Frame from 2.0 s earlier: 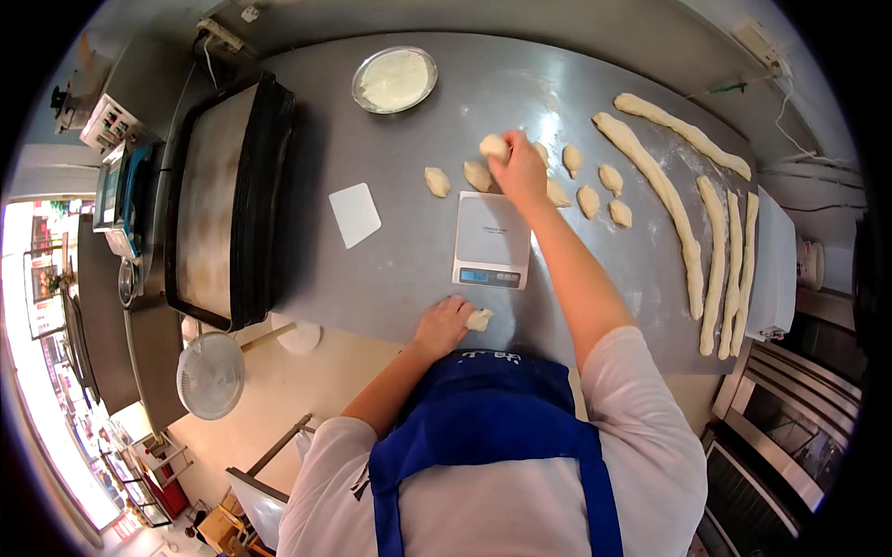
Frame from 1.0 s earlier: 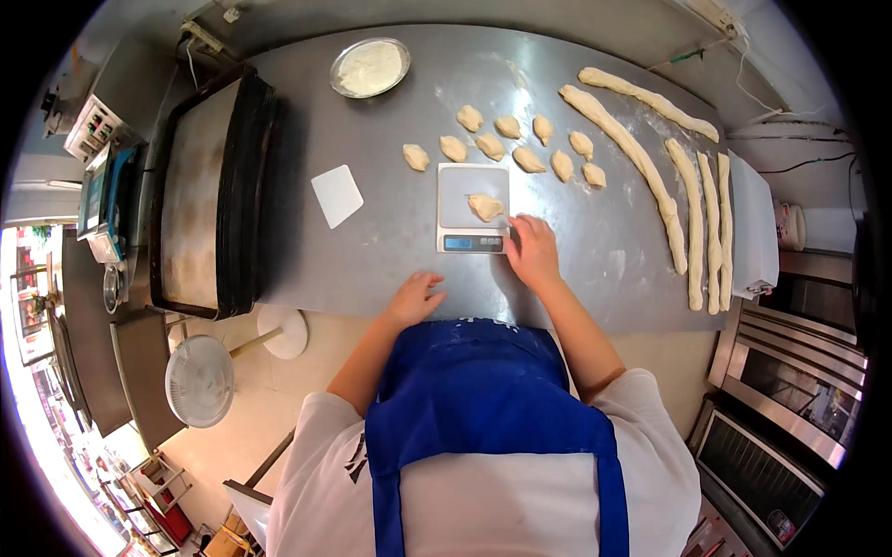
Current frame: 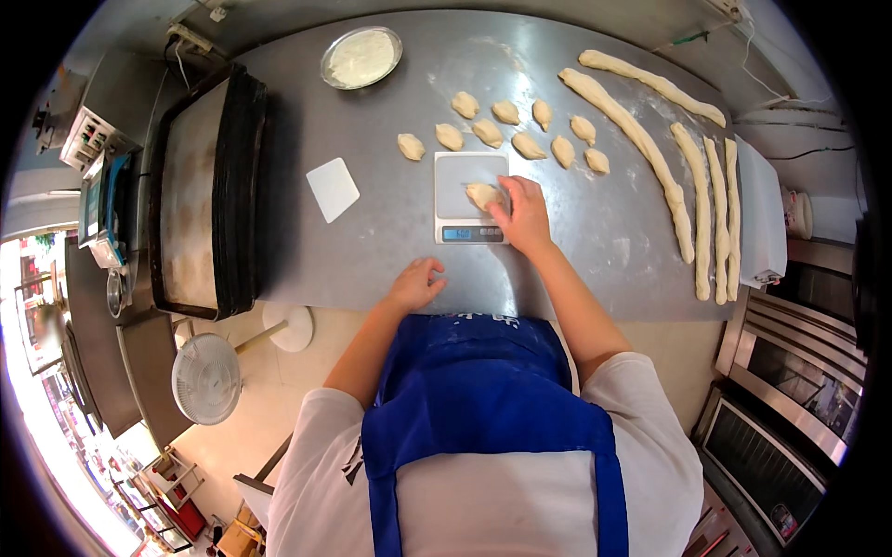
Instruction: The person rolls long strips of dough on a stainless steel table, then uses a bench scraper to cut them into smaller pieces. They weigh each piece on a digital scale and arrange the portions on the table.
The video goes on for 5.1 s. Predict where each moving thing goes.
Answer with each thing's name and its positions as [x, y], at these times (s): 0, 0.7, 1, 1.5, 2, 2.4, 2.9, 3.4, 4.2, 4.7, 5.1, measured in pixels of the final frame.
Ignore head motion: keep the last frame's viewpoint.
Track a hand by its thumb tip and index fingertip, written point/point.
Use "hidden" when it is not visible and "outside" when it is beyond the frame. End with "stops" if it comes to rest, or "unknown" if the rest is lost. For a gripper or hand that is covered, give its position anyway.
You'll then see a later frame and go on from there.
small dough piece: [484, 196] [431, 106] stops
long thick dough strip: [645, 143] [645, 143] [645, 143] [637, 143] [626, 165] [616, 136] [650, 182] [569, 246] [379, 291] [424, 281] [434, 285]
left hand: [443, 283]/[437, 270] [442, 289]/[438, 278] [436, 288]/[430, 278] [468, 298]/[461, 287] [492, 311]/[484, 302] [523, 268]/[516, 258] [636, 222]/[635, 199] [530, 246]/[533, 231] [400, 276]/[392, 260] [443, 272]/[438, 253] [435, 286]/[428, 268]
right hand: [493, 205]/[501, 181] [428, 123]/[432, 108] [553, 184]/[564, 170] [667, 227]/[681, 226] [623, 131]/[627, 121] [571, 82]/[579, 70] [647, 214]/[670, 192] [563, 262]/[576, 220] [453, 294]/[453, 261] [485, 273]/[483, 257] [479, 276]/[477, 268]

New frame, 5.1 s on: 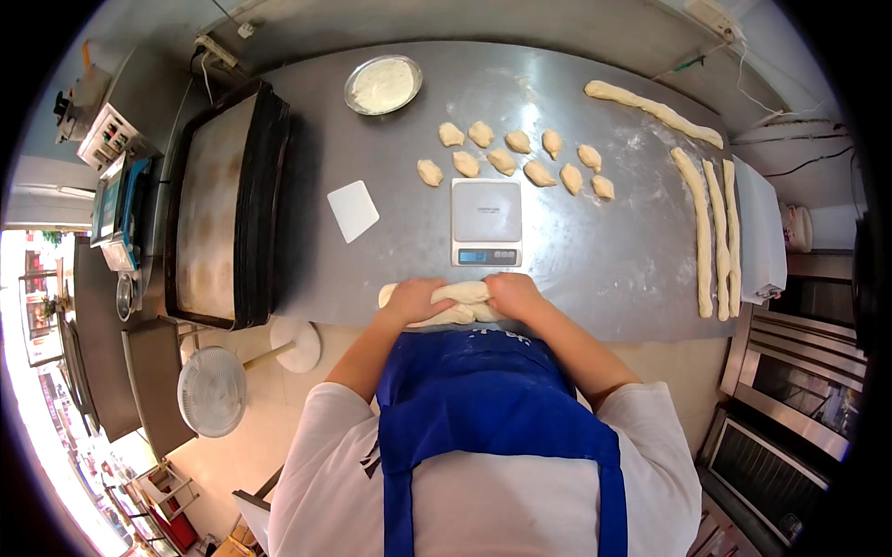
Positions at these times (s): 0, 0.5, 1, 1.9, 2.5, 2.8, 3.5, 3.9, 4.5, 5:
long thick dough strip: [449, 305] [442, 308] [444, 311] [446, 308] [446, 312] [417, 300] [446, 305] [450, 306] [444, 307] [451, 313]
small dough piece: hidden hidden hidden [481, 210] [481, 210] [481, 210] [474, 213] [424, 140] stops
left hand: [449, 307]/[442, 289] [478, 307]/[481, 300] [467, 293]/[460, 285] [450, 308]/[443, 291] [485, 306]/[484, 286] [486, 298]/[478, 287] [470, 303]/[459, 276] [470, 303]/[460, 280] [472, 293]/[475, 284] [481, 295]/[471, 288]
right hand: [491, 298]/[489, 291] [483, 296]/[484, 287] [459, 299]/[463, 287] [481, 295]/[483, 283] [485, 288]/[486, 283] [478, 296]/[482, 293] [473, 228]/[474, 196] [425, 151]/[425, 133] [477, 285]/[468, 267] [489, 282]/[492, 280]

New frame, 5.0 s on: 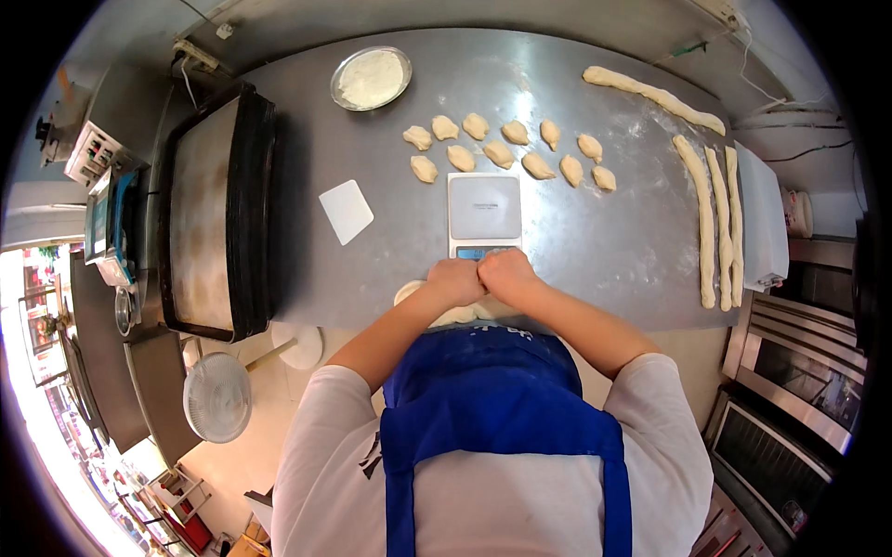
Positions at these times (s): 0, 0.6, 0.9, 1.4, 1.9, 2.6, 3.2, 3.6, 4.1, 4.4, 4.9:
small dough piece: hidden [476, 201] [480, 207] [480, 207] [480, 207] [480, 207] [480, 207] [480, 207] [438, 133] [415, 110] [415, 110]
left hand: [481, 292]/[471, 285] [466, 294]/[457, 269] [464, 286]/[458, 270] [475, 308]/[467, 294] [469, 270]/[465, 250] [497, 227]/[503, 192] [484, 280]/[476, 264] [486, 293]/[477, 272] [477, 304]/[469, 283] [479, 304]/[472, 287] [477, 299]/[479, 277]
right hand: [489, 279]/[492, 277] [467, 235]/[466, 196] [463, 289]/[450, 265] [483, 297]/[482, 287] [486, 205]/[485, 198] [479, 266]/[482, 260] [513, 273]/[510, 256] [504, 273]/[494, 263] [441, 144]/[442, 133] [430, 126]/[429, 112] [480, 292]/[473, 269]

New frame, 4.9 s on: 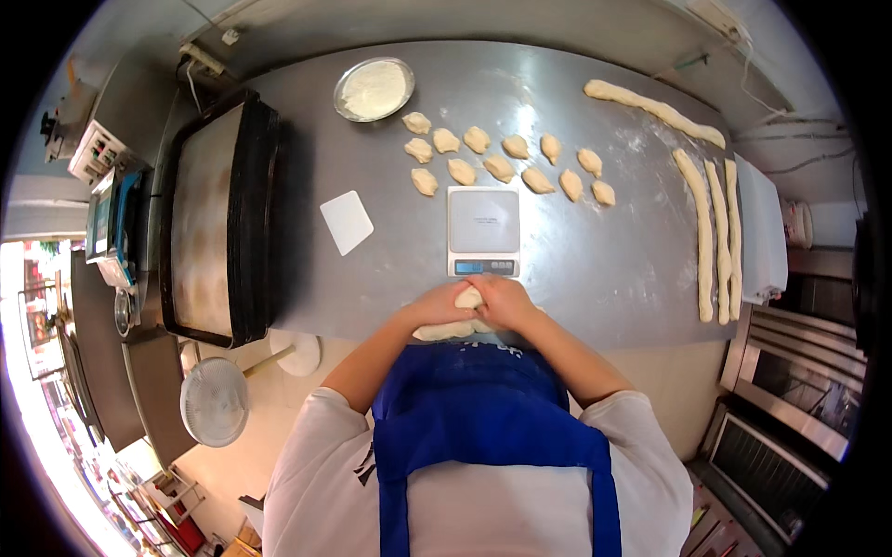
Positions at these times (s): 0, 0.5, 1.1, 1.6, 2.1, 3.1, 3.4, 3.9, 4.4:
long thick dough strip: [449, 327] [455, 330] [460, 321] [454, 325] [451, 326] [450, 322] [462, 326] [466, 323] [457, 316]
small dough piece: hidden hidden [476, 227] [482, 228] [482, 228] [482, 228] [482, 228] [482, 228] [459, 204]
left hand: [475, 313]/[478, 291] [481, 305]/[475, 301] [463, 304]/[454, 281] [463, 311]/[461, 288] [478, 320]/[470, 314] [457, 304]/[455, 284] [478, 308]/[474, 291] [478, 305]/[469, 289] [461, 315]/[452, 287]
right hand: [479, 305]/[472, 283] [494, 295]/[495, 291] [463, 249]/[460, 224] [473, 301]/[466, 285] [481, 305]/[481, 301] [463, 293]/[463, 284] [479, 299]/[478, 294] [486, 237]/[494, 231] [465, 197]/[472, 185]

